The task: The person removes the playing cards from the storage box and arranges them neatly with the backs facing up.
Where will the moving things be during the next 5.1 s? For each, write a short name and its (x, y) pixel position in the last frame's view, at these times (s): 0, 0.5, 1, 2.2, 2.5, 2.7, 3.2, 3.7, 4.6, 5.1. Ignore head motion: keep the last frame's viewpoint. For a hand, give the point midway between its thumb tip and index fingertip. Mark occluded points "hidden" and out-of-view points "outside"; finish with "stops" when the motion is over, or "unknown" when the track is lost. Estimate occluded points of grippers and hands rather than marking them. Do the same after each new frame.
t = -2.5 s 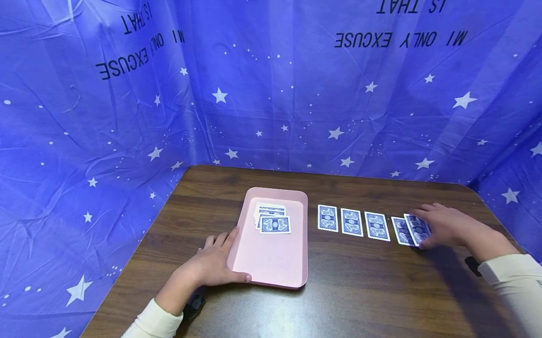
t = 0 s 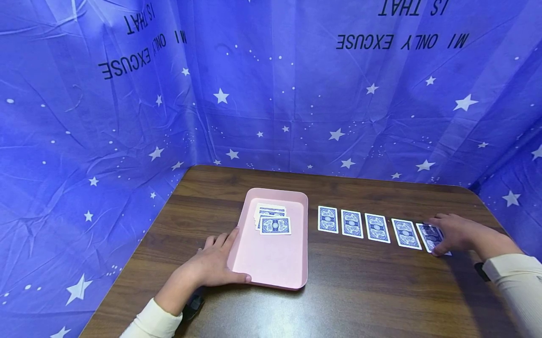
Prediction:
right hand: (434, 241) (434, 241) (429, 238) (353, 209) (332, 206) (321, 207) (299, 212) (284, 219) (275, 228) (272, 231)

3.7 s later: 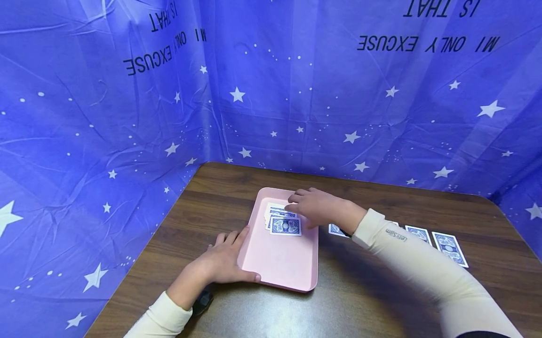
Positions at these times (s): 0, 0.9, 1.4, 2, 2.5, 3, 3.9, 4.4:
right hand: (296, 220) (286, 229) (283, 231) (283, 233) (283, 232) (285, 229) (290, 227) (292, 222)

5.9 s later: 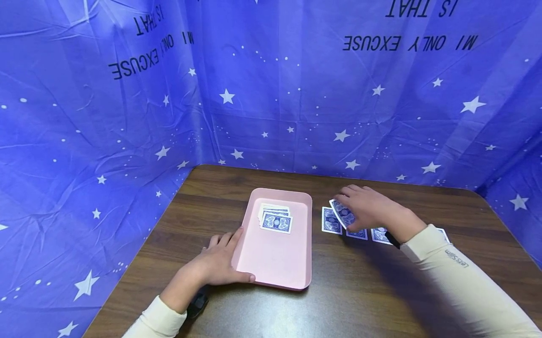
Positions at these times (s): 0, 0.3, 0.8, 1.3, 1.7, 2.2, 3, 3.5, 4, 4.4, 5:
blue-backed playing card: (343, 214) (366, 216) (399, 226) (434, 239) (455, 242) (469, 245) stops
right hand: (342, 214) (364, 215) (397, 227) (431, 242) (452, 247) (465, 248) (471, 250) (468, 249) (468, 248) (462, 245) (412, 224)

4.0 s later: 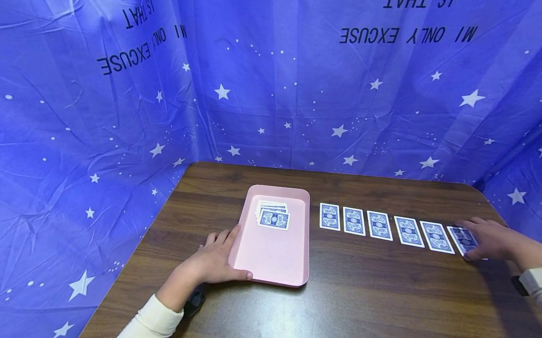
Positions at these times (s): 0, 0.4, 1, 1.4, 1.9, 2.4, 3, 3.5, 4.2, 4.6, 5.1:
right hand: (466, 244) (460, 240) (410, 220) (373, 211) (335, 206) (306, 208) (285, 210) (277, 216) (274, 222) stops

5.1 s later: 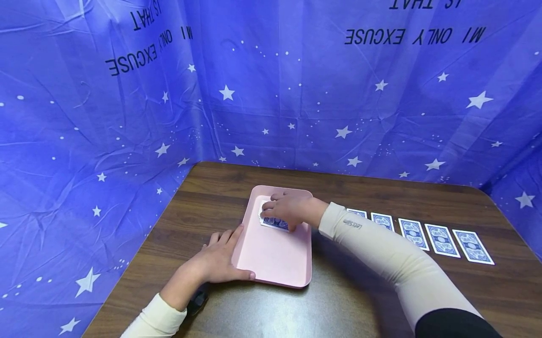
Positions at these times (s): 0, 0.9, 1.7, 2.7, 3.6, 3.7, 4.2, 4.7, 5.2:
blue-backed playing card: (276, 221) (278, 218) (288, 210) (325, 222) (341, 248) (339, 249) (336, 255) stops
right hand: (275, 226) (277, 222) (285, 212) (320, 222) (337, 250) (337, 251) (331, 257) stops

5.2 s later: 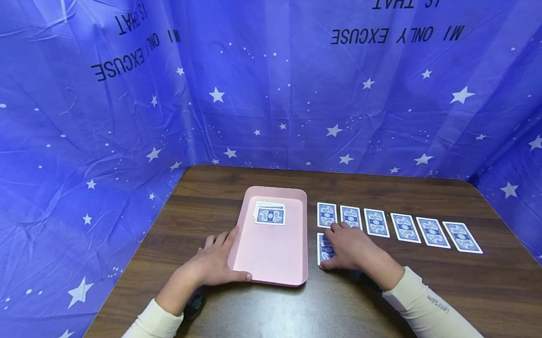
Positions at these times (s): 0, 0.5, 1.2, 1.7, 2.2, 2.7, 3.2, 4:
right hand: (324, 252) (324, 252) (323, 251) (316, 238) (302, 224) (287, 221) (279, 220) (273, 218)

